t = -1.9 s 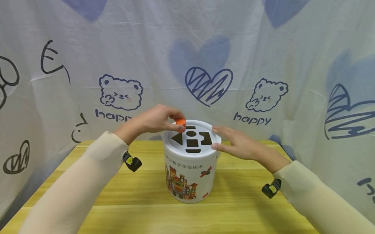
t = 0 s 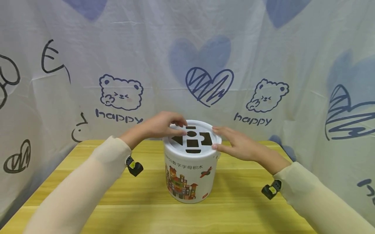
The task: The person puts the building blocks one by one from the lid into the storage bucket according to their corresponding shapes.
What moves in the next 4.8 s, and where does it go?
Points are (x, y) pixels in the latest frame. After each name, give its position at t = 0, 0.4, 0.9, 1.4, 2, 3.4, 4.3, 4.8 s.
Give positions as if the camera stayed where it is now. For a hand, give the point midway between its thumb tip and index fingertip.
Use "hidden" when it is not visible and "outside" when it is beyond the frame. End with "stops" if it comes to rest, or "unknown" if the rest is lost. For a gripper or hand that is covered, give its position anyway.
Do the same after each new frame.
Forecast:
dark brown square block: (70, 220) (70, 220) (70, 220) (70, 220) (70, 220) (71, 218) (79, 207) (87, 189)
left hand: (185, 130) (169, 135) (143, 144) (124, 157) (102, 176) (78, 211) (86, 201) (93, 184)

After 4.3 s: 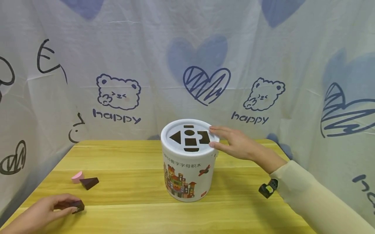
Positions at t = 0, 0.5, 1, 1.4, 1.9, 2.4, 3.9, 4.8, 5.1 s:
dark brown square block: (77, 207) (85, 188) (98, 165) (114, 152) (139, 136) (160, 121) (189, 119) (191, 125) (192, 126)
left hand: (84, 201) (91, 184) (102, 161) (119, 149) (143, 134) (162, 120) (188, 120) (189, 126) (189, 127)

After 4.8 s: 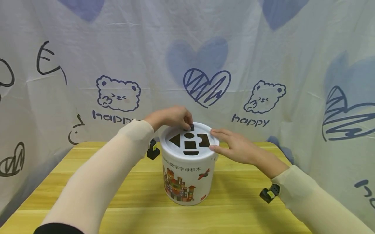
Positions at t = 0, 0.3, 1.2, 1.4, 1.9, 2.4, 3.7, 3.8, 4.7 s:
left hand: (189, 128) (189, 129) (179, 120) (174, 119) (157, 125) (134, 137) (97, 179) (97, 180) (100, 185)

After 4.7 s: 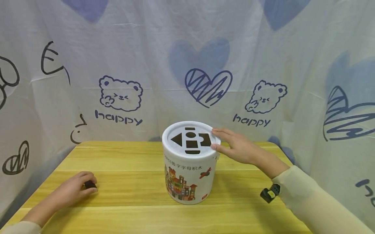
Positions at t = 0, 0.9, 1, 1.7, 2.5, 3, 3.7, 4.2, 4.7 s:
dark brown triangular block: (90, 185) (108, 178) (111, 176) (125, 158) (154, 129) (170, 126) (177, 135) (176, 136) hidden
left hand: (102, 184) (117, 179) (119, 177) (131, 161) (160, 133) (177, 131) (182, 139) stops

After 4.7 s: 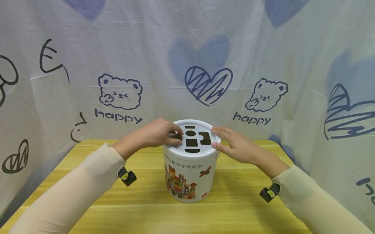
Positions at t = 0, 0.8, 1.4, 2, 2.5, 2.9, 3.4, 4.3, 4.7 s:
pink semicircle block: (79, 176) (79, 176) (79, 176) (79, 176) (79, 176) (79, 176) (80, 175) (93, 166) (108, 157)
left hand: (181, 139) (152, 137) (120, 146) (102, 160) (89, 166) (87, 170) (89, 170) (100, 161) (113, 152)

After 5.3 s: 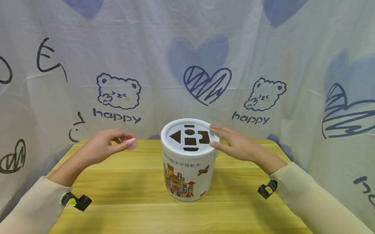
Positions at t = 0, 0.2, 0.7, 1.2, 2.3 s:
pink semicircle block: (131, 144) (140, 140) (164, 135) (183, 140) (192, 146)
left hand: (136, 141) (144, 137) (166, 133) (185, 138) (194, 147)

